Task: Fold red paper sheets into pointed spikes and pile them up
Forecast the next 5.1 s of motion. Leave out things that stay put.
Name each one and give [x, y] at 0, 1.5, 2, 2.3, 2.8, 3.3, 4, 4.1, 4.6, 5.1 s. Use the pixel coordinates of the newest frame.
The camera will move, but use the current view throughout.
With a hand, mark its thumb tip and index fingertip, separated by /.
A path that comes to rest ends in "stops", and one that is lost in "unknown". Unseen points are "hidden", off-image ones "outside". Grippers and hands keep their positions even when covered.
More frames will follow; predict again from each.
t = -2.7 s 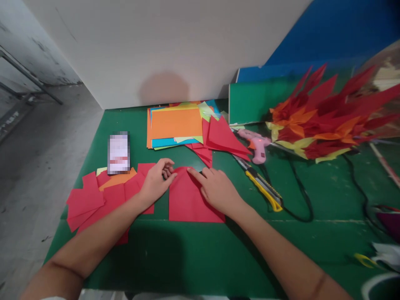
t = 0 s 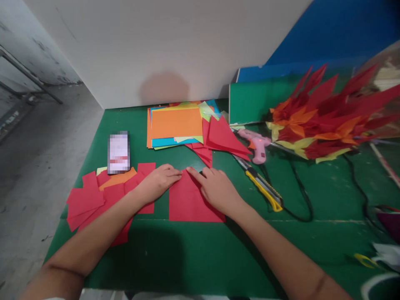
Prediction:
red paper sheet: [194, 197] [194, 197] [194, 196] [194, 197] [194, 197] [194, 200] [194, 192] [192, 188] [183, 182] [182, 183]
left hand: [178, 179]/[183, 179] [177, 176]/[168, 183] [180, 180]/[178, 180] [185, 186]/[188, 185] [183, 184]/[186, 185] [187, 190]/[179, 191] [189, 222]/[195, 216] [189, 217]/[197, 211] [190, 199]/[197, 190] [191, 199]/[197, 187]
right hand: [202, 181]/[188, 169] [202, 181]/[189, 167] [204, 182]/[193, 164] [203, 182]/[191, 166] [202, 181]/[190, 167] [198, 185]/[189, 175] [197, 186]/[186, 168] [209, 177]/[199, 160] [215, 172]/[202, 167] [201, 175]/[199, 163]

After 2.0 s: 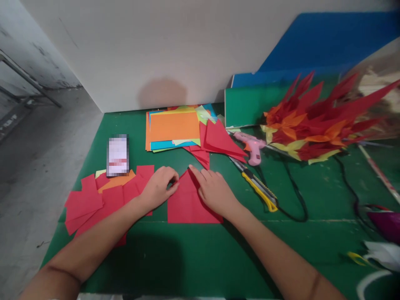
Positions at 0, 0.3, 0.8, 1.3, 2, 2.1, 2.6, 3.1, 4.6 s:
red paper sheet: [193, 198] [192, 199] [192, 199] [192, 202] [192, 194] [190, 190] [181, 184] stops
left hand: [178, 182]/[177, 182] [184, 188]/[186, 187] [181, 186]/[184, 187] [185, 192]/[178, 193] [188, 223]/[193, 218] [187, 218]/[195, 213] [188, 200]/[195, 192] [189, 201]/[195, 189] [189, 202]/[195, 188]
right hand: [202, 184]/[191, 166] [201, 184]/[189, 168] [200, 183]/[188, 169] [196, 187]/[188, 177] [195, 188]/[184, 171] [206, 179]/[197, 162] [212, 174]/[199, 169] [198, 177]/[196, 165] [201, 175]/[203, 159]

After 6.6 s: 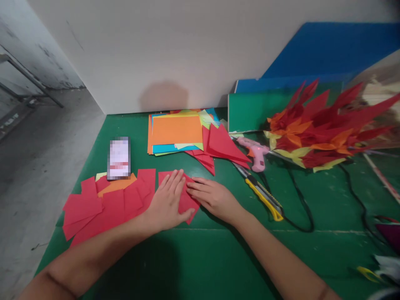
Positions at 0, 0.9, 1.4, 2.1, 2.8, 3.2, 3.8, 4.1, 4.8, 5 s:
red paper sheet: [182, 194] [182, 194] [182, 194] [183, 194] [183, 194] [183, 194] [183, 194] [183, 194] [184, 193] [188, 187]
left hand: [193, 208]/[187, 180] [193, 209]/[186, 189] [192, 208]/[186, 189] [193, 209]/[187, 186] [193, 209]/[188, 187] [193, 209]/[187, 188] [193, 208]/[186, 188] [194, 208]/[187, 187] [179, 184]/[174, 175] [174, 179]/[168, 168]
right hand: [195, 194]/[186, 193] [196, 194]/[186, 193] [195, 194]/[186, 193] [196, 195]/[185, 193] [195, 188]/[186, 185] [196, 185]/[190, 185] [198, 187]/[190, 182] [194, 184]/[184, 173] [193, 183]/[191, 182] [200, 179]/[197, 178]

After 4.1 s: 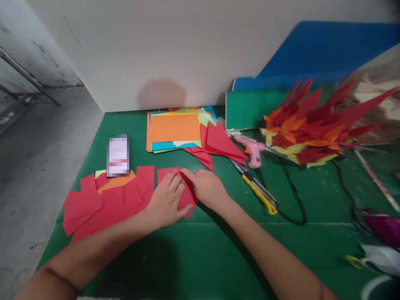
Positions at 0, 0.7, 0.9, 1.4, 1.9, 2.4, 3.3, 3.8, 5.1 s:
left hand: [192, 204]/[185, 184] [177, 180]/[172, 172] [172, 176]/[167, 165] [170, 174]/[161, 161] [170, 176]/[172, 170] [178, 184]/[180, 185] [179, 188]/[182, 185] [179, 190]/[184, 187] [180, 192]/[185, 190]
right hand: [192, 180]/[182, 170] [191, 179]/[189, 178] [197, 176]/[195, 175] [195, 181]/[185, 176] [190, 186]/[183, 180] [190, 186]/[183, 181] [190, 186]/[184, 182] [190, 186]/[184, 183] [190, 188]/[185, 186]

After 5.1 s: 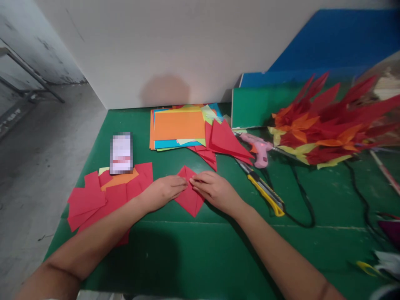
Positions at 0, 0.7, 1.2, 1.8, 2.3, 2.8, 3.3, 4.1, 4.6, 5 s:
left hand: [184, 190]/[188, 188] [184, 191]/[191, 188] [185, 205]/[190, 191] [188, 205]/[190, 192] [187, 204]/[187, 193] [185, 204]/[187, 194] [187, 204]/[190, 191] [183, 202]/[187, 190] [186, 202]/[187, 187] [187, 202]/[189, 184]
right hand: [194, 186]/[188, 185] [193, 181]/[178, 172] [192, 178]/[181, 166] [186, 186]/[171, 187] [181, 189]/[167, 190] [178, 190]/[167, 192] [181, 184]/[172, 184] [196, 182]/[185, 174] [193, 183]/[184, 173] [193, 183]/[184, 174]

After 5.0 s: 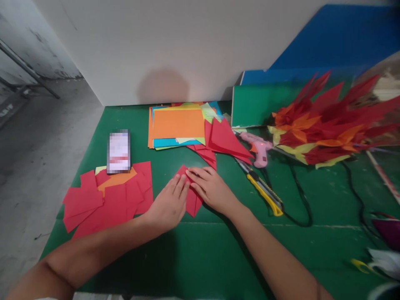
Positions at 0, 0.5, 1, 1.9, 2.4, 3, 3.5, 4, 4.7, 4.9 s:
left hand: [185, 201]/[188, 183] [186, 202]/[188, 184] [186, 203]/[189, 184] [187, 201]/[188, 183] [186, 192]/[184, 184] [186, 194]/[188, 175] [187, 194]/[189, 175] [187, 194]/[190, 175] [188, 194]/[191, 173] [190, 194]/[192, 172]
right hand: [192, 182]/[183, 173] [188, 173]/[181, 165] [201, 180]/[195, 179] [210, 177]/[212, 185] [191, 189]/[190, 169] [205, 168]/[200, 168] [206, 174]/[197, 174] [206, 176]/[198, 177] stops

